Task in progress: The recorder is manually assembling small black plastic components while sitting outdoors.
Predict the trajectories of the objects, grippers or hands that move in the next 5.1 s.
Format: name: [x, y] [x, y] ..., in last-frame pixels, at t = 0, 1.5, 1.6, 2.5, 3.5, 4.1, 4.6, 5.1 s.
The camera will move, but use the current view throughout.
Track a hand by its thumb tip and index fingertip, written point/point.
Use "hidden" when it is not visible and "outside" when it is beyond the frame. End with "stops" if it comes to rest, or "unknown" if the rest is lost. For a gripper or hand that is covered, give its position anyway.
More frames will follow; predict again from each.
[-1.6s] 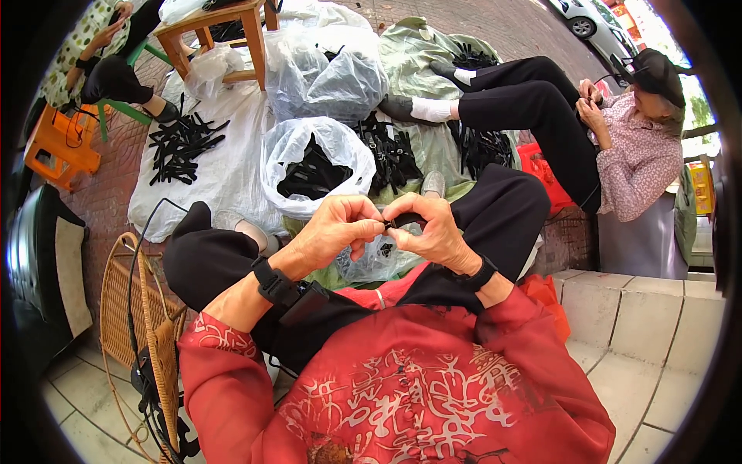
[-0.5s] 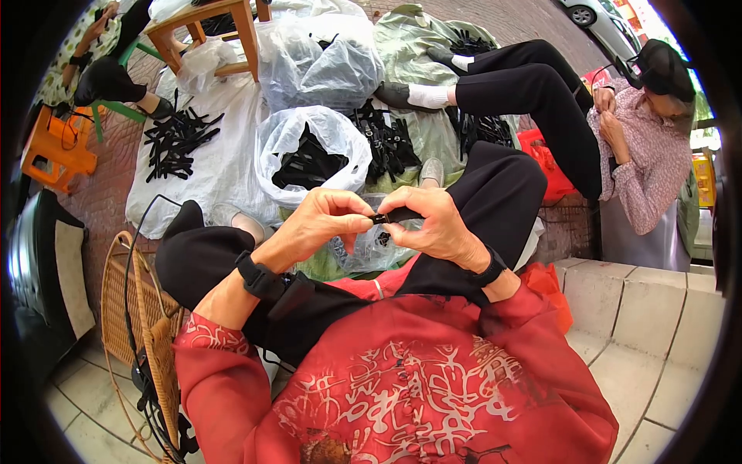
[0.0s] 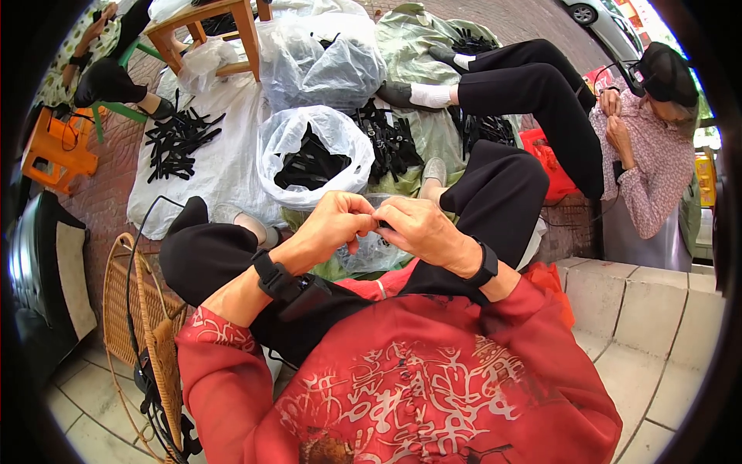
black strap with small buckle: [383, 224] [395, 218] [395, 219] [375, 235] [380, 235] [383, 247] [390, 225] [393, 228]
left hand: [377, 223]/[377, 227] [371, 219]/[373, 222] [371, 219]/[373, 222] [363, 229]/[362, 234] [366, 230]/[365, 235] [364, 243]/[359, 247] [372, 230]/[370, 233] [370, 233]/[369, 233]
right hand: [382, 231]/[382, 219] [385, 230]/[382, 211] [384, 230]/[382, 212] [373, 243]/[373, 230] [380, 239]/[373, 227] [378, 252]/[373, 241] [382, 238]/[377, 221] [385, 240]/[381, 223]

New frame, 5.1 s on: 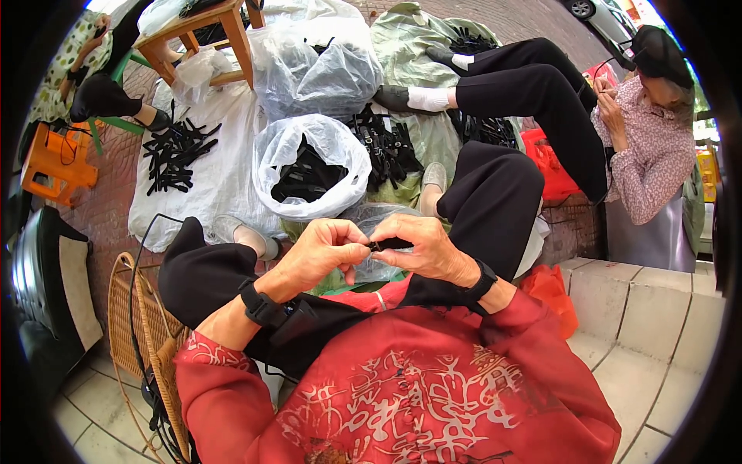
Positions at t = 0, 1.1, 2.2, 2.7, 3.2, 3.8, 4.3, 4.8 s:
black strap with small buckle: [390, 244] [377, 244] [372, 237] [379, 230] [372, 226] [370, 232] [383, 241] [387, 224]
left hand: [366, 249]/[365, 249] [363, 238]/[362, 240] [364, 237]/[369, 236] [364, 215]/[380, 220] [372, 237]/[375, 221] [376, 247]/[380, 230] [370, 239]/[379, 230] [374, 229]/[374, 219]
right hand: [382, 255]/[377, 239] [373, 252]/[377, 239] [378, 241]/[385, 241] [384, 226]/[389, 230] [383, 235]/[384, 228] [395, 238]/[389, 228] [405, 234]/[405, 228] [399, 232]/[398, 214]

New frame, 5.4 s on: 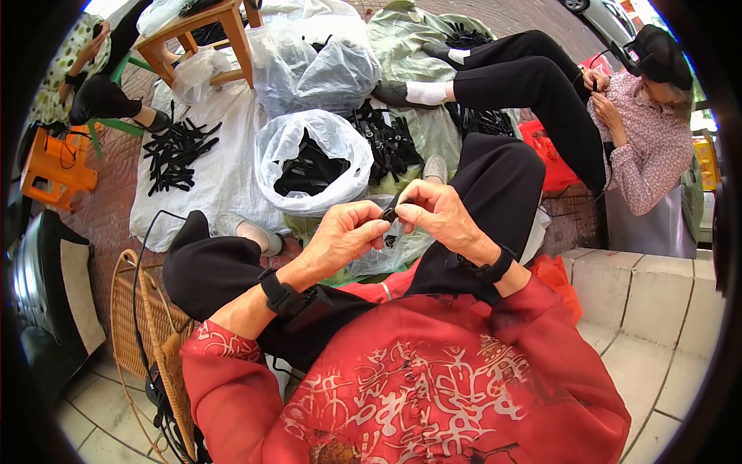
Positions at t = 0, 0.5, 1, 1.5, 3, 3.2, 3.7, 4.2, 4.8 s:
black strap with small buckle: [391, 213] [390, 219] [390, 210] [387, 197] [382, 197] [379, 195] [376, 196] stops
left hand: [386, 223]/[388, 228] [384, 222]/[394, 223] [387, 221]/[387, 209] [390, 208]/[383, 195] [393, 208]/[391, 192] [390, 206]/[389, 189] [387, 208]/[387, 191] [384, 205]/[381, 188] [382, 209]/[379, 192]
right hand: [398, 209]/[400, 210] [404, 207]/[406, 208] [394, 201]/[393, 199] [392, 180]/[387, 184] [398, 178]/[399, 187] [397, 183]/[401, 190] [396, 187]/[399, 191] [394, 187]/[396, 190] [393, 191]/[393, 194]

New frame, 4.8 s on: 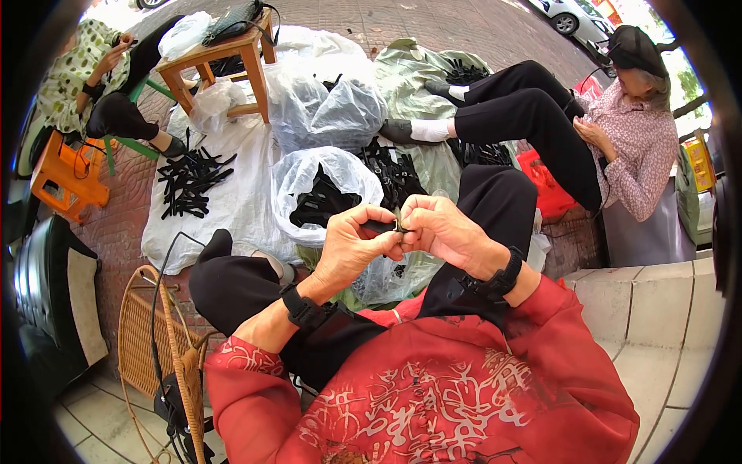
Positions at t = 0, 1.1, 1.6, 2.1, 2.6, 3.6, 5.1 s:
left hand: [397, 236]/[394, 221] [396, 239]/[398, 223] [399, 240]/[398, 228] [392, 231]/[388, 218] [396, 245]/[396, 227] [386, 222]/[388, 217] [377, 226]/[377, 230]
right hand: [407, 219]/[407, 222] [405, 219]/[406, 225] [396, 229]/[404, 228] [400, 237]/[394, 214] [410, 227]/[407, 225] [399, 238]/[397, 216] [401, 238]/[404, 219]

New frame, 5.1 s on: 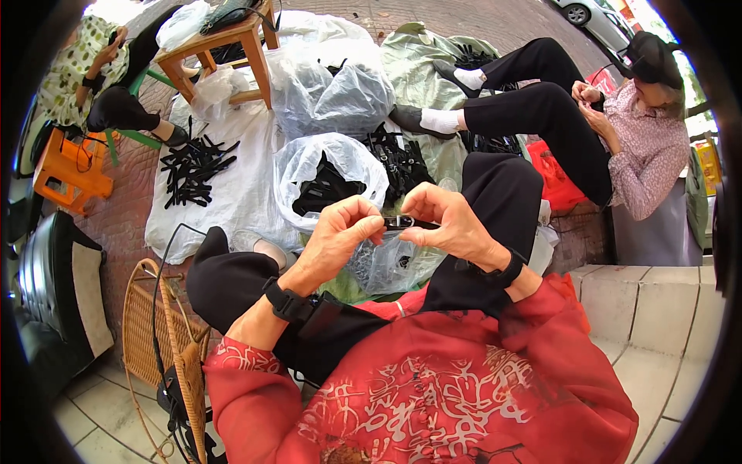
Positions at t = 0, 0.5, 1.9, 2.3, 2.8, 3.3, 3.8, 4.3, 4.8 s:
black strap with small buckle: [401, 223] [401, 244] [394, 259] [400, 266] [397, 261] [401, 255] [387, 246] [387, 246] [383, 206]
left hand: [379, 220]/[379, 224] [390, 243]/[393, 240] [400, 264]/[392, 262] [396, 268]/[393, 271] [389, 259]/[387, 265] [390, 259]/[390, 264] [377, 232]/[385, 245] [382, 237]/[383, 247] [377, 228]/[378, 234]
right hand: [403, 233]/[407, 213] [410, 249]/[406, 232] [408, 263]/[404, 262] [411, 268]/[408, 267] [397, 272]/[405, 261] [401, 260]/[405, 253] [396, 257]/[399, 257] [394, 252]/[401, 256] [400, 212]/[402, 220]

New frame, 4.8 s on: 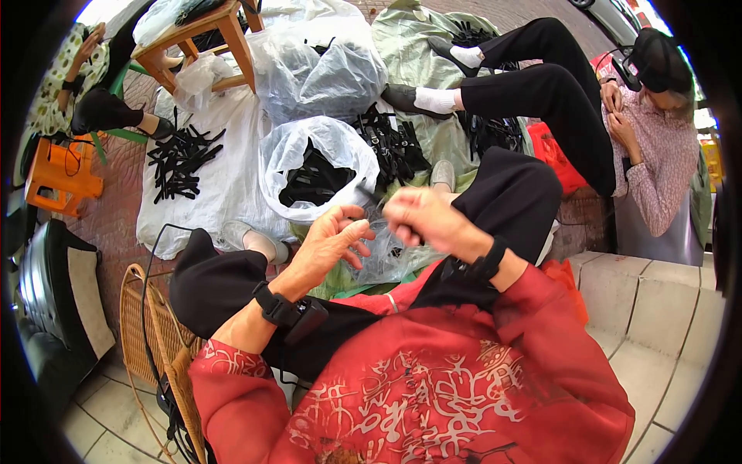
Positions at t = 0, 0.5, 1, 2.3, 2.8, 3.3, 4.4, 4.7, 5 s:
black strap with small buckle: [372, 197] [381, 148] hidden hidden hidden hidden hidden hidden hidden
black strap: hidden hidden hidden [345, 158] [339, 191] [345, 191] [354, 194] [353, 188] [342, 213]
left hand: [364, 223]/[366, 227] [303, 187]/[319, 185] [215, 166]/[236, 160] [292, 164]/[299, 163] [319, 170]/[328, 174] [326, 183]/[328, 175] [301, 166]/[318, 153] [342, 190]/[352, 177] [328, 180]/[341, 180]
right hand: [390, 204]/[392, 212] [383, 143]/[386, 150] [321, 195]/[316, 187] [338, 177]/[341, 175] [349, 214]/[346, 199] [350, 204]/[349, 193] [360, 212]/[367, 197] [358, 208]/[365, 196] [384, 217]/[384, 212]

